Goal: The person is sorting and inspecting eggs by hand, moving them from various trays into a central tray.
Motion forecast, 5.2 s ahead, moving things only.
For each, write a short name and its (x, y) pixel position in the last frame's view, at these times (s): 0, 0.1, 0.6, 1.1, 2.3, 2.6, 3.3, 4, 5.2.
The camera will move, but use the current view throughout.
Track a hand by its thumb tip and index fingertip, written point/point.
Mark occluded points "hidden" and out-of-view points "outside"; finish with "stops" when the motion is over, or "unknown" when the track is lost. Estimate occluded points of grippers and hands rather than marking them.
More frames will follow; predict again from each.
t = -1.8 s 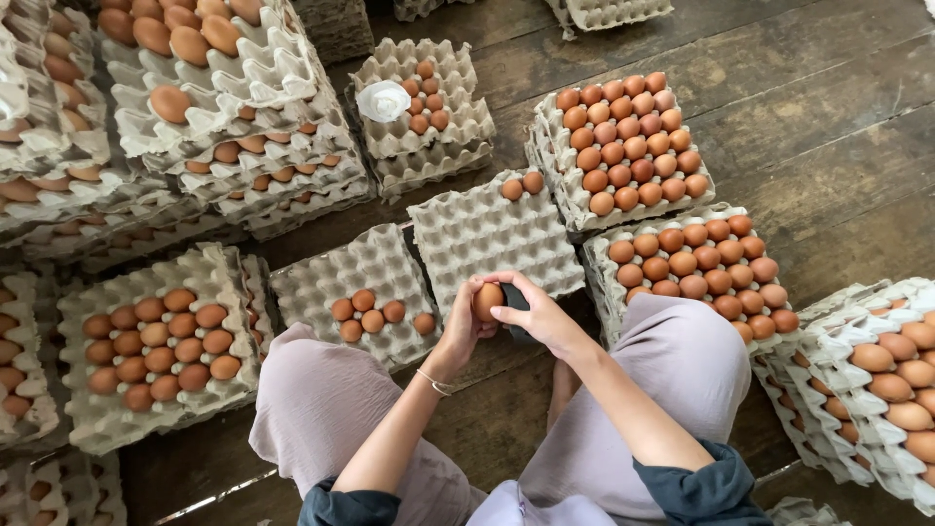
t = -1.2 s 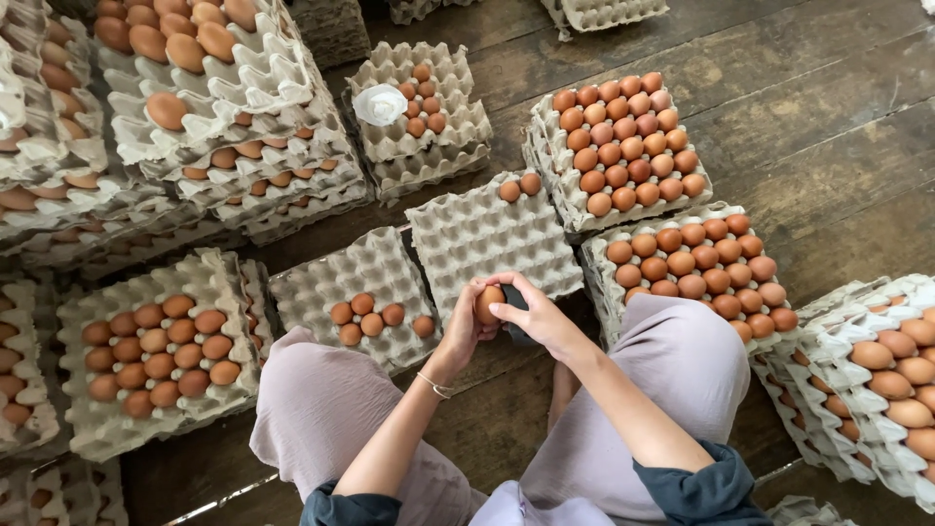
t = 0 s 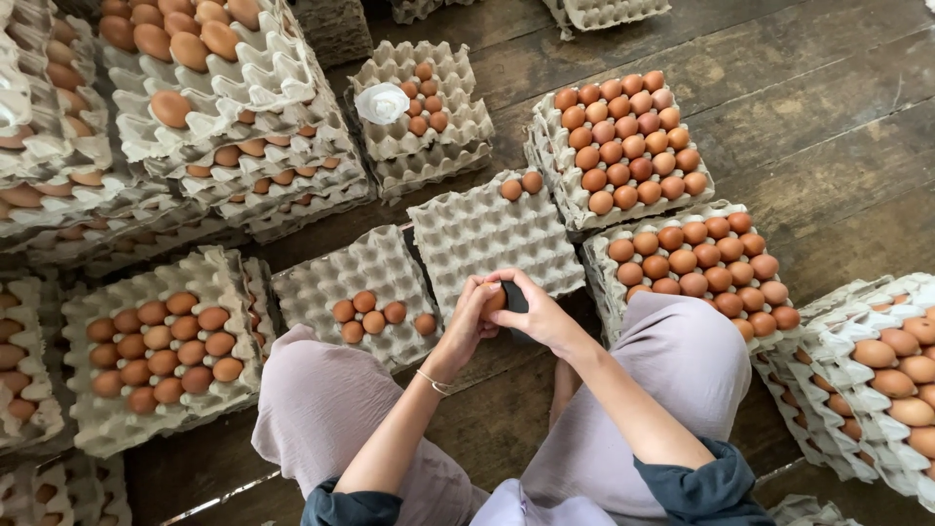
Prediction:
left hand: (499, 282)/(494, 288) (499, 281)/(494, 288) (497, 282)/(492, 288) (491, 277)/(489, 288) (478, 271)/(481, 290) (490, 277)/(503, 291) (477, 273)/(501, 292) (487, 277)/(497, 296) (487, 278)/(496, 292)
right hand: (486, 315)/(483, 278) (491, 307)/(486, 278) (488, 310)/(485, 277) (493, 290)/(484, 275) (489, 294)/(489, 290) (495, 291)/(496, 287) (484, 305)/(484, 303) (490, 301)/(489, 298) (496, 295)/(497, 291)

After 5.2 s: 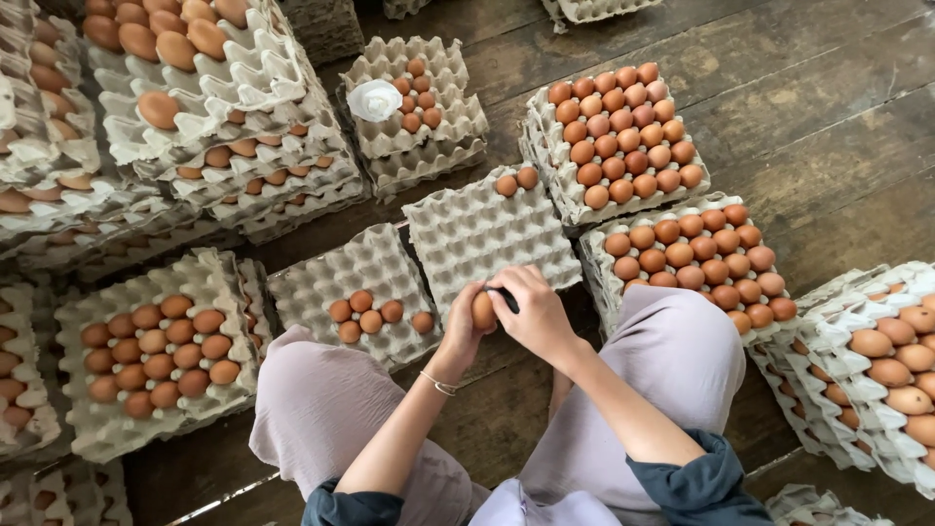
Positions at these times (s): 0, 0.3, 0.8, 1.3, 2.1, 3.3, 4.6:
right hand: (490, 292)/(491, 288) (479, 303)/(478, 299) (482, 307)/(480, 302) (491, 296)/(490, 290) (483, 293)/(482, 269) stops

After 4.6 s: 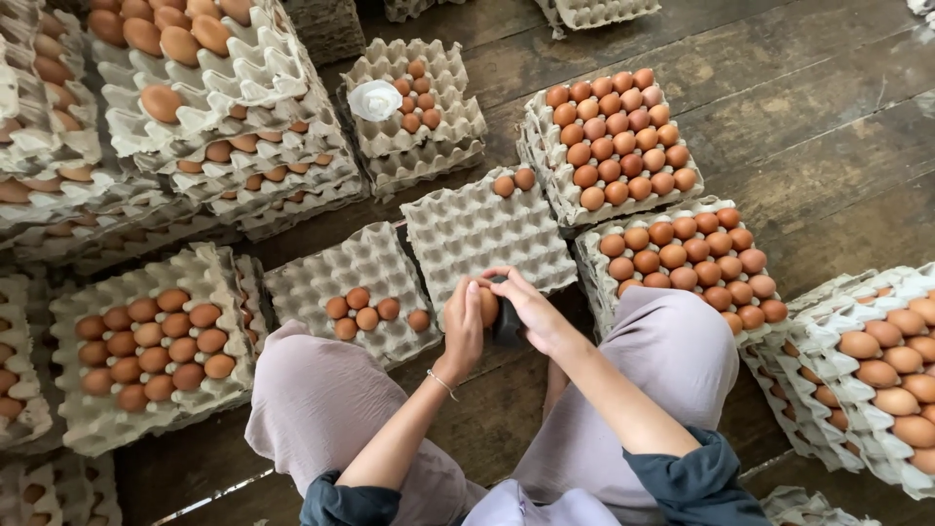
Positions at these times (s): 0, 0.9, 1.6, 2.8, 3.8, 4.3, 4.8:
dark gray scouring pad: (505, 311) (504, 294) (505, 282) (501, 301) (505, 318) stops
left hand: (470, 285)/(492, 288) (470, 274)/(474, 279) (482, 276)/(493, 293) (471, 281)/(476, 283) (482, 285)/(490, 284) (481, 291)/(490, 292) (484, 292)/(495, 295)

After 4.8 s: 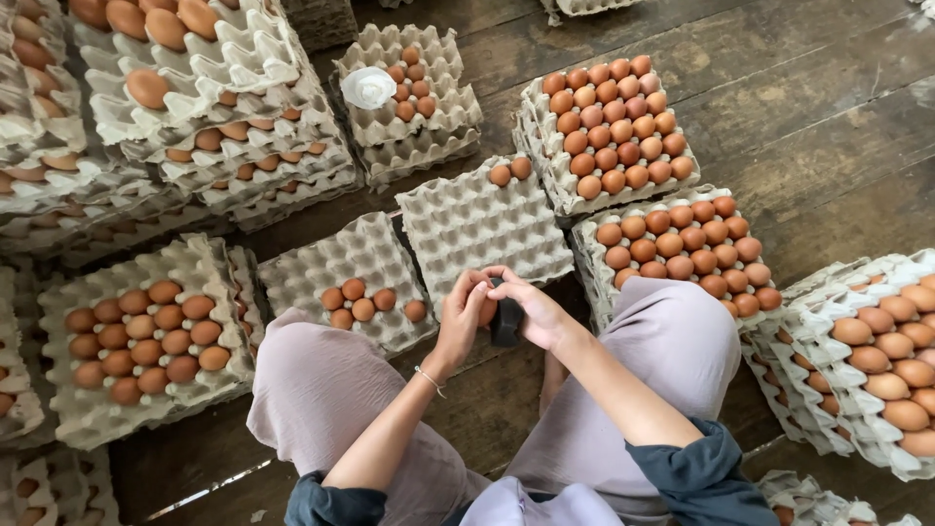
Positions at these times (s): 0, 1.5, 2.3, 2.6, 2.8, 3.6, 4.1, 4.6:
brown egg: (486, 307) (485, 302) (482, 304) (479, 305) (471, 299) stops
dark gray scouring pad: (505, 314) (498, 280) (501, 298) stops
left hand: (481, 284)/(492, 287) (479, 277)/(485, 290) (481, 279)/(479, 292) (476, 281)/(477, 290) (465, 276)/(478, 289) (465, 271)/(485, 290) stops
right hand: (489, 292)/(480, 275) (491, 278)/(490, 271) (487, 280)/(483, 274) (490, 279)/(487, 272) (486, 281)/(482, 273) (487, 282)/(480, 276) (469, 298)/(474, 279) (475, 296)/(479, 277)

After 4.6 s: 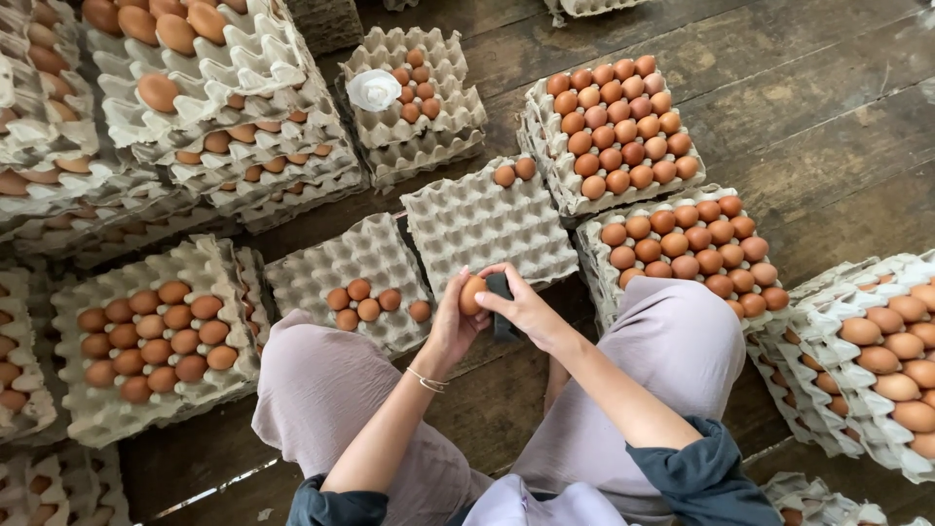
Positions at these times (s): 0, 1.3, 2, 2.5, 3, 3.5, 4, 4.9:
dark gray scouring pad: (501, 302) (479, 302) (477, 312) (487, 299) (485, 305) (500, 291) (498, 297) (488, 304)
left hand: (463, 269)/(488, 273) (462, 264)/(475, 283) (453, 270)/(471, 286) (467, 267)/(490, 285) (465, 269)/(479, 286) (478, 275)/(476, 282) (471, 265)/(491, 297) (450, 281)/(468, 297)
right hand: (478, 295)/(482, 276) (465, 309)/(465, 301) (467, 314)/(466, 309) (473, 296)/(471, 288) (470, 300)/(467, 296) (486, 282)/(489, 277) (489, 279)/(482, 274) (475, 312)/(470, 290)

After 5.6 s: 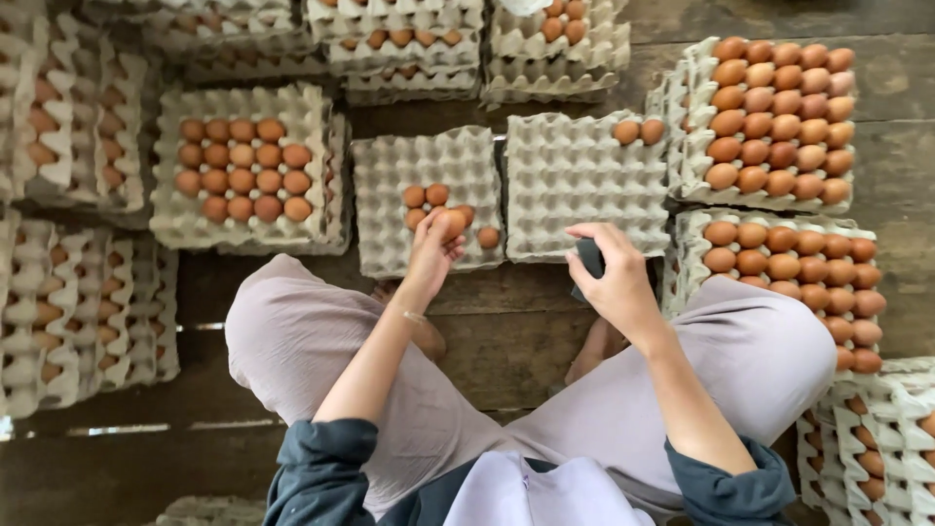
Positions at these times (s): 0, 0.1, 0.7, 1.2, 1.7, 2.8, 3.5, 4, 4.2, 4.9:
brown egg: (449, 224) (454, 225) (461, 238) (470, 244) stops
dark gray scouring pad: (587, 264) (585, 264) (583, 251) (591, 243) (610, 243) (694, 275) (677, 273) (700, 268) (708, 259) (646, 234)
brown egg: (625, 131) (625, 131) (625, 131) (625, 131) (625, 131) (624, 139) (638, 138) (640, 215) (635, 224) (612, 233)
left hand: (445, 213)/(440, 208) (464, 219)/(443, 209) (473, 249)/(460, 228) (451, 257)/(440, 237) (477, 248)/(456, 224) (639, 163)/(637, 132) (661, 158)/(659, 134) (646, 191)/(647, 207) (630, 196)/(647, 210) (613, 201)/(635, 208)
right hand: (570, 254)/(566, 234) (568, 253)/(564, 233) (568, 237)/(565, 220) (576, 233)/(574, 213) (593, 232)/(592, 213) (680, 273)/(696, 244) (663, 271)/(674, 243) (705, 243)/(714, 214) (711, 243)/(743, 222) (639, 219)/(639, 211)

